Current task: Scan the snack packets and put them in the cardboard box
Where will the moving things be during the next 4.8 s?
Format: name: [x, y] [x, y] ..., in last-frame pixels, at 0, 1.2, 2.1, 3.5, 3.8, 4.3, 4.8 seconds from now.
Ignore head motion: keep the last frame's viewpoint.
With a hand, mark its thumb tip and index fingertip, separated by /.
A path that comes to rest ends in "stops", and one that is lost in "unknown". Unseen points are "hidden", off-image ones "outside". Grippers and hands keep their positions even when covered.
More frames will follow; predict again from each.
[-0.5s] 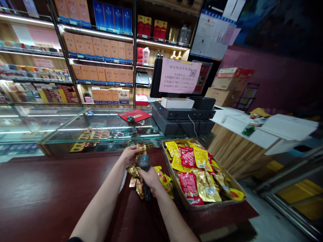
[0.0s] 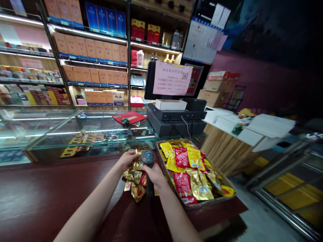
black handheld barcode scanner: [149, 168] [202, 148] [142, 170] [143, 174] [143, 174] [146, 173] [175, 164]
gold snack packet: [137, 160] [180, 148] stops
gold snack packet: [131, 175] [131, 175] [131, 175] [137, 152] [137, 152] [137, 154] [160, 156]
left hand: [143, 154]/[141, 155] [173, 127]/[178, 136] [118, 153]/[124, 157] [137, 144]/[137, 145] [137, 144]/[137, 145] [138, 144]/[138, 145] [150, 137]/[161, 147]
right hand: [141, 166]/[142, 161] [194, 140]/[195, 140] [135, 165]/[137, 165] [136, 172]/[137, 176] [137, 174]/[138, 177] [139, 171]/[139, 172] [167, 156]/[166, 153]

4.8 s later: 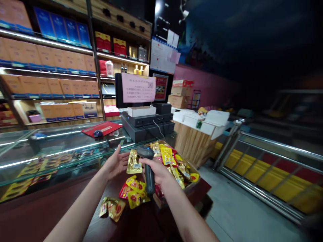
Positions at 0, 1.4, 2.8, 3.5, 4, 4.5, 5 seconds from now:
black handheld barcode scanner: [148, 165] [134, 177] [127, 183] [117, 190] [119, 186] [138, 162] [163, 145]
gold snack packet: [134, 162] [183, 157] stops
gold snack packet: [113, 208] [113, 208] [107, 181] [105, 169] [107, 170] [124, 161] hidden
left hand: [122, 145]/[135, 152] [104, 156]/[117, 162] [110, 170]/[109, 172] [111, 161]/[108, 161] [112, 161]/[109, 162] [109, 144]/[125, 156] [135, 129]/[144, 141]
right hand: [139, 160]/[139, 158] [125, 175]/[126, 171] [117, 183]/[119, 179] [107, 190]/[110, 193] [109, 187]/[112, 186] [128, 157]/[127, 157] [155, 139]/[158, 140]

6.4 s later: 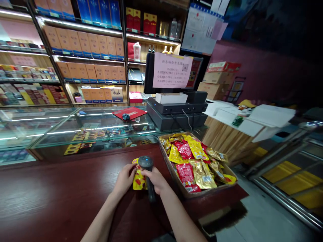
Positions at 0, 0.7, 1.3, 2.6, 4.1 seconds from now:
black handheld barcode scanner: [148, 174] [143, 164] [149, 160] [151, 163] [177, 163]
yellow snack packet: [139, 180] [138, 171] [135, 158] [140, 155] [189, 139]
left hand: [136, 169]/[139, 166] [132, 166]/[134, 162] [137, 159]/[137, 156] [143, 154]/[143, 152] [151, 137]/[156, 144]
right hand: [141, 172]/[141, 168] [136, 164]/[135, 163] [140, 158]/[140, 157] [143, 160]/[145, 159] [170, 156]/[169, 153]

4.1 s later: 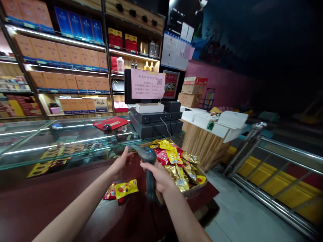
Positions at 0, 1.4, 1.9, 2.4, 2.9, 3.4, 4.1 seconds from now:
black handheld barcode scanner: [149, 169] [137, 182] [137, 175] [131, 179] [136, 174] [178, 151] [173, 153]
yellow snack packet: [127, 189] [123, 176] [123, 169] [123, 167] [127, 169] [165, 148] [160, 147]
left hand: [128, 146]/[135, 153] [122, 175]/[124, 174] [123, 167]/[124, 165] [125, 166]/[125, 164] [128, 165]/[129, 163] [160, 132]/[167, 139] [140, 136]/[146, 143]
right hand: [141, 163]/[142, 161] [131, 179]/[131, 173] [127, 173]/[129, 168] [121, 173]/[124, 179] [127, 172]/[129, 167] [167, 147]/[167, 143] [163, 149]/[163, 146]

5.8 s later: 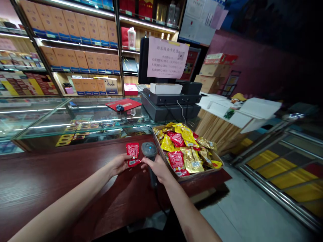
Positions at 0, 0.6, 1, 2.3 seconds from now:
black handheld barcode scanner: [150, 161] [147, 178] [146, 177] [203, 131]
red snack packet: [133, 154] [136, 147] [138, 148] [182, 128]
left hand: [134, 157]/[136, 155] [139, 151]/[139, 149] [141, 152]/[141, 150] [184, 109]/[185, 118]
right hand: [142, 159]/[143, 159] [138, 177]/[139, 177] [138, 177]/[140, 177] [193, 127]/[193, 125]

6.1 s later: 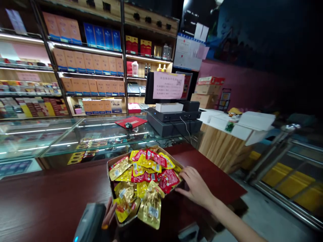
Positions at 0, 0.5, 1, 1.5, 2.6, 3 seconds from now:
black handheld barcode scanner: [91, 225] [95, 208] [98, 195] [101, 183] [100, 182] [94, 183]
cardboard box of snacks: [144, 183] [139, 182] [140, 151] [139, 152] [142, 156] [141, 158]
right hand: [178, 190]/[179, 178] [174, 190]/[182, 185] [153, 125]/[159, 127] [163, 157]/[164, 151] [167, 149]/[163, 150] [170, 152]/[165, 152]

